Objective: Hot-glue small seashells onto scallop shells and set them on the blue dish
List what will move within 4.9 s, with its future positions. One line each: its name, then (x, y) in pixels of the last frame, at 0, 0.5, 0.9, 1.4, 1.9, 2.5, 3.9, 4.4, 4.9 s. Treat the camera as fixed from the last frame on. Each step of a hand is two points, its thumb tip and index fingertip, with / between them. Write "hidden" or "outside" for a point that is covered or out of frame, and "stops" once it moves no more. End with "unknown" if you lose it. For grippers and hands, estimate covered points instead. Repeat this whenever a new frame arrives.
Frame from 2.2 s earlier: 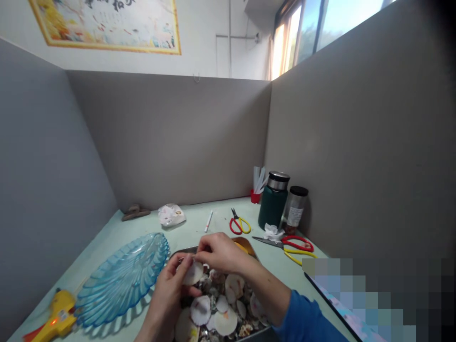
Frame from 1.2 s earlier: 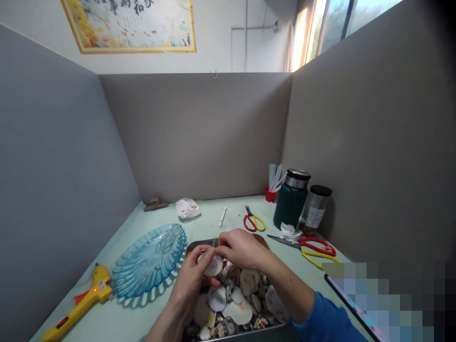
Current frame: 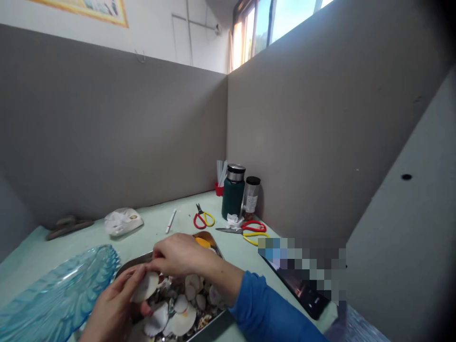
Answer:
yellow hot glue gun: outside outside outside outside outside outside outside hidden (182, 253)
left hand: (152, 269)/(151, 265) (150, 269)/(149, 269) (154, 268)/(156, 265) (152, 268)/(154, 269) (152, 268)/(151, 275) (154, 268)/(153, 275) unknown
right hand: (146, 267)/(156, 266) (146, 270)/(155, 269) (153, 265)/(161, 265) (155, 266)/(162, 266) (152, 271)/(160, 268) (155, 268)/(168, 261) outside unknown

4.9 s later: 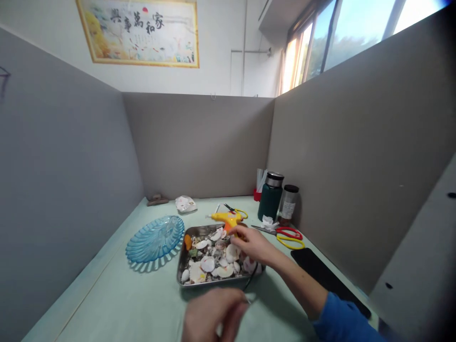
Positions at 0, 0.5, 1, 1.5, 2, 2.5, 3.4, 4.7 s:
white scallop shell with small decoration: hidden (202, 250) (207, 239) (207, 240) (208, 240) (201, 238) stops
yellow hot glue gun: (230, 221) (233, 235) (215, 231) (215, 231) (215, 231) (224, 239) (250, 210) (228, 235)
left hand: (233, 291)/(236, 289) (207, 235)/(204, 240) (209, 226)/(210, 231) (210, 231)/(210, 233) (211, 232)/(210, 233) (203, 228)/(204, 230) (203, 228)/(202, 228) (206, 231)/(200, 232)
right hand: (232, 239)/(228, 236) (233, 248)/(238, 244) (213, 230)/(216, 232) (213, 231)/(215, 237) (214, 234)/(216, 238) (223, 243)/(230, 231) (240, 219)/(243, 216) (221, 241)/(218, 234)

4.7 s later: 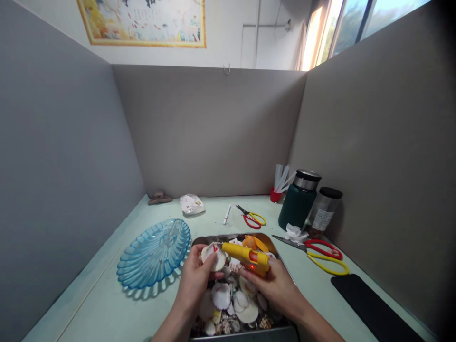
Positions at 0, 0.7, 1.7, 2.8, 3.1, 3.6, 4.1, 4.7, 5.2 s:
yellow hot glue gun: (251, 258) (250, 259) (253, 257) (257, 254) stops
right hand: (242, 270)/(236, 256) (240, 274)/(235, 258) (242, 271)/(237, 257) (245, 268)/(243, 258) (248, 264)/(248, 264) (249, 265)/(251, 268) stops

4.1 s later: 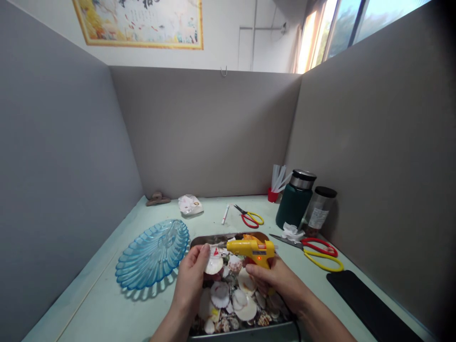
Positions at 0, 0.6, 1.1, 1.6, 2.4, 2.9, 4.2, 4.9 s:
yellow hot glue gun: (256, 251) (256, 251) (256, 250) (255, 252) (256, 250) (257, 249) (239, 276) (239, 276)
left hand: (212, 244)/(214, 252) (214, 246)/(215, 247) (213, 246)/(212, 243) (215, 250)/(214, 241) (211, 247)/(210, 241) (210, 245)/(210, 241) (218, 248)/(219, 245) (221, 250)/(222, 244)

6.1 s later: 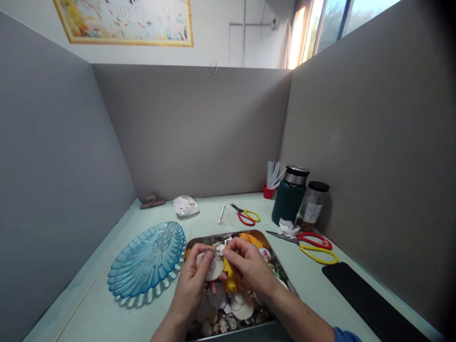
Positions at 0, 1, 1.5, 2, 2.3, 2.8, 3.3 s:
white scallop shell with small decoration: (212, 266) (216, 271) (220, 273) (221, 276) (214, 271) (214, 275) (213, 271)
left hand: (214, 252)/(214, 253) (216, 253)/(220, 253) (221, 258)/(222, 250) (220, 258)/(220, 262) (211, 250)/(216, 248) (215, 254)/(217, 254) (214, 253)/(215, 253)
right hand: (222, 249)/(229, 257) (220, 253)/(225, 262) (225, 249)/(228, 259) (224, 251)/(228, 262) (218, 261)/(229, 274) (218, 261)/(232, 276) (219, 255)/(231, 272)

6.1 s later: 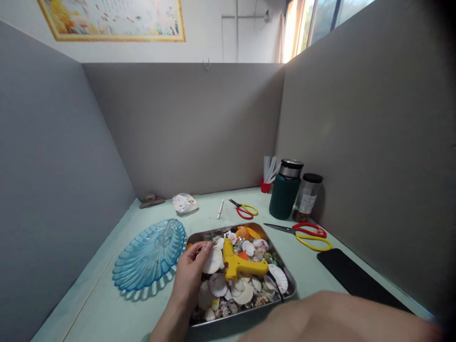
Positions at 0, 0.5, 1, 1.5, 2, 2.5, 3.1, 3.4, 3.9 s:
crumpled white tissue: hidden hidden (227, 292) (292, 224) (288, 224) stops

